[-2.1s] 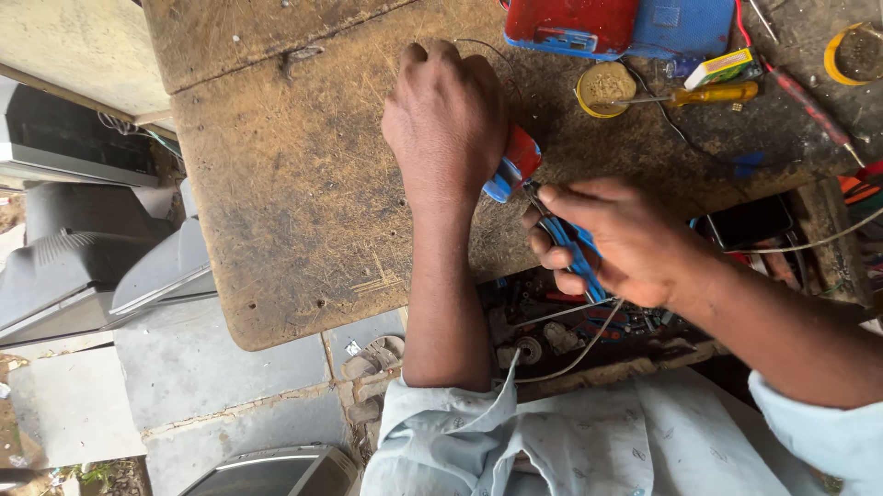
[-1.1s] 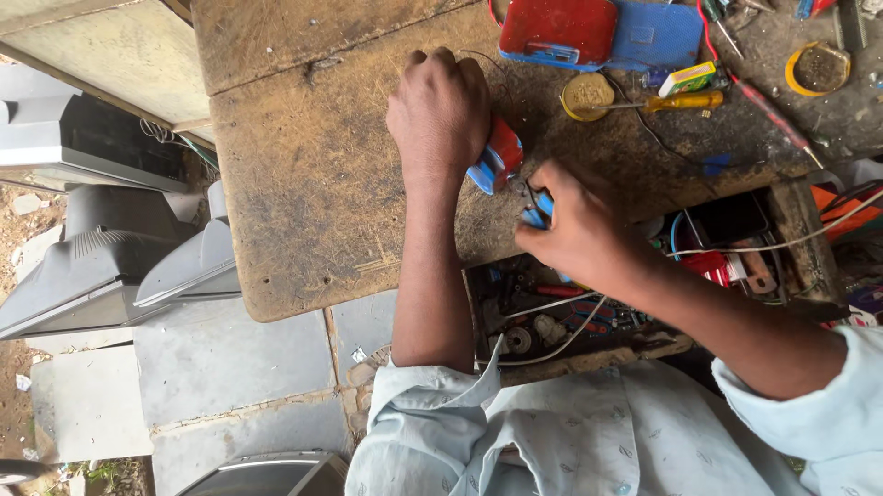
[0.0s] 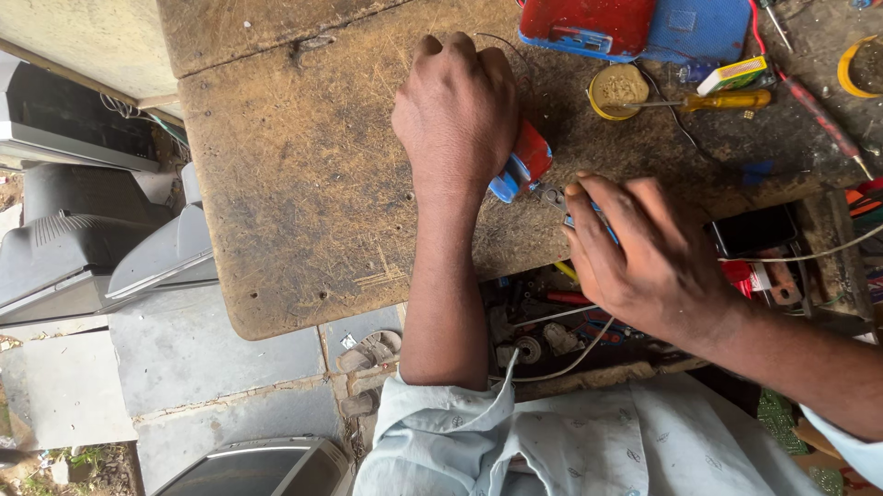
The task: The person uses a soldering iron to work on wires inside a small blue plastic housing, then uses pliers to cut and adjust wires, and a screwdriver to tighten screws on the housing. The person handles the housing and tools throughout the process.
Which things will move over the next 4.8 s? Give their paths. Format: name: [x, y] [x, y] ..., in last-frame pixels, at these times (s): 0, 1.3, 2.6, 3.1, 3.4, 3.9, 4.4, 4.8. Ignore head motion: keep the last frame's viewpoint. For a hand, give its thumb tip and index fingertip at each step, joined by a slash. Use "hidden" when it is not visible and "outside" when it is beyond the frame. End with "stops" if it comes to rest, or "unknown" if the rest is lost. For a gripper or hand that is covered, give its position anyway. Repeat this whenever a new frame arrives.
red and blue plastic speaker housing: [521, 154] [530, 178] [541, 185] [540, 176] [530, 182] [523, 174] [503, 161] [506, 156]
blue-handled wire cutters: [586, 215] [556, 216] [559, 222] [572, 227] [580, 257] [550, 212] [588, 300] hidden
left hand: [481, 49]/[468, 75] [503, 83]/[482, 100] [504, 82]/[484, 99] [502, 79]/[481, 104] [491, 81]/[477, 102] [479, 78]/[466, 95] [475, 45]/[448, 88] [559, 154]/[430, 39]
right hand: [577, 230]/[579, 189] [574, 244]/[582, 211] [580, 251]/[579, 216] [560, 242]/[561, 235] [577, 220]/[552, 242] [559, 237]/[565, 218] [578, 322]/[574, 285] [573, 293]/[577, 261]

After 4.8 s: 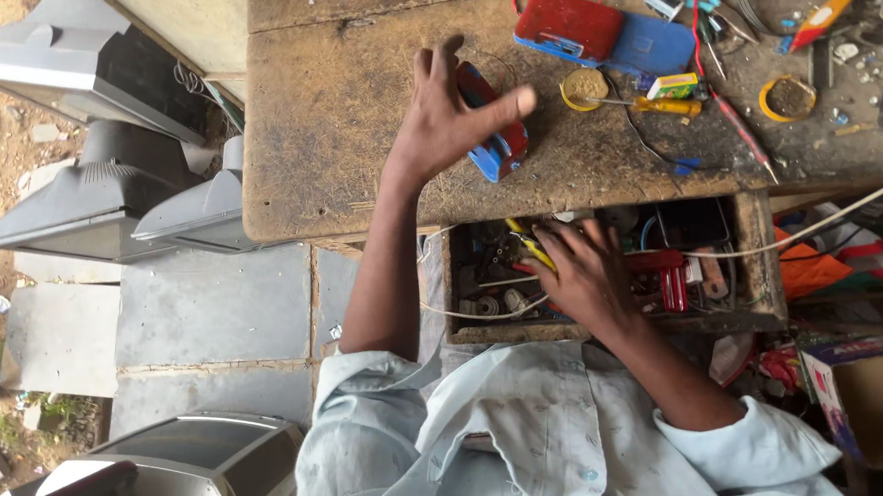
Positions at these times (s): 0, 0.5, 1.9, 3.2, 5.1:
red and blue plastic speaker housing: [490, 124] [480, 127] [478, 124] [484, 123] [497, 182]
left hand: [526, 116]/[447, 35] [505, 167]/[451, 66] [481, 196]/[426, 81] [471, 206]/[446, 83] [453, 225]/[467, 200]
right hand: [535, 258]/[540, 226] [503, 186]/[523, 159] [597, 230]/[600, 208] [598, 263]/[605, 239] [647, 299]/[653, 278]

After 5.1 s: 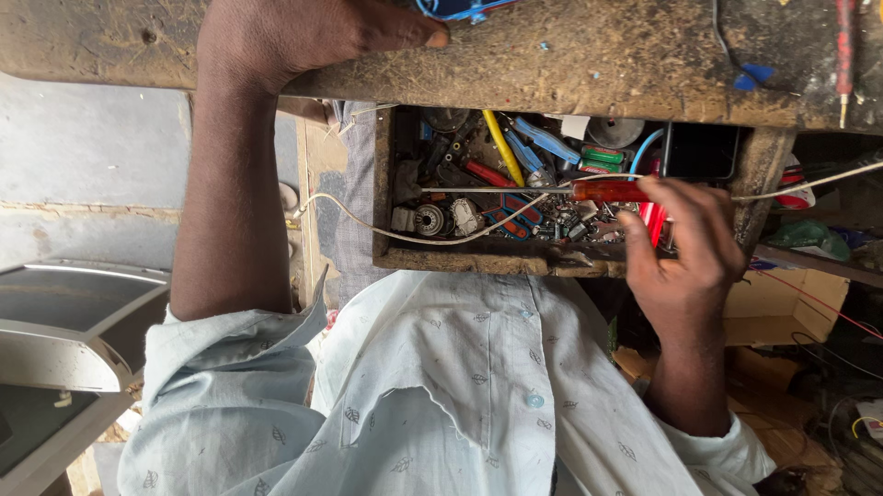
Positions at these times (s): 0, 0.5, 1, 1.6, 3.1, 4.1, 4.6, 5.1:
red and blue plastic speaker housing: [466, 7] outside outside outside outside outside outside outside
pliers with blue and orange handles: [515, 216] [515, 216] [511, 184] [505, 128] [651, 208] outside [574, 67] [562, 84]
right hand: [633, 211]/[655, 186] [550, 181]/[564, 158] [456, 173]/[468, 151] [508, 120]/[522, 109] [636, 217]/[629, 179] outside outside [536, 10]/outside

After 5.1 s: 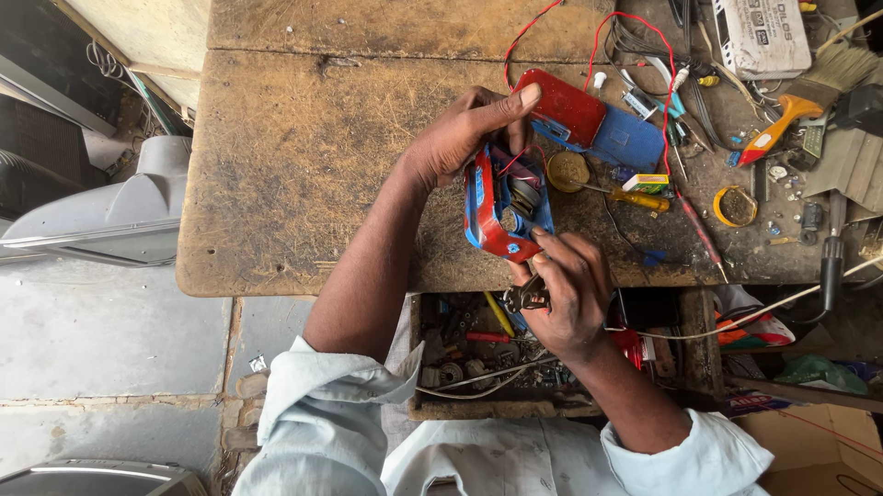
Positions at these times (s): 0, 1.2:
red and blue plastic speaker housing: [506, 201] [539, 167]
pliers with blue and orange handles: [528, 295] [609, 227]
left hand: [529, 96]/[513, 155] [546, 210]/[551, 143]
right hand: [506, 260]/[538, 257] [598, 222]/[625, 178]

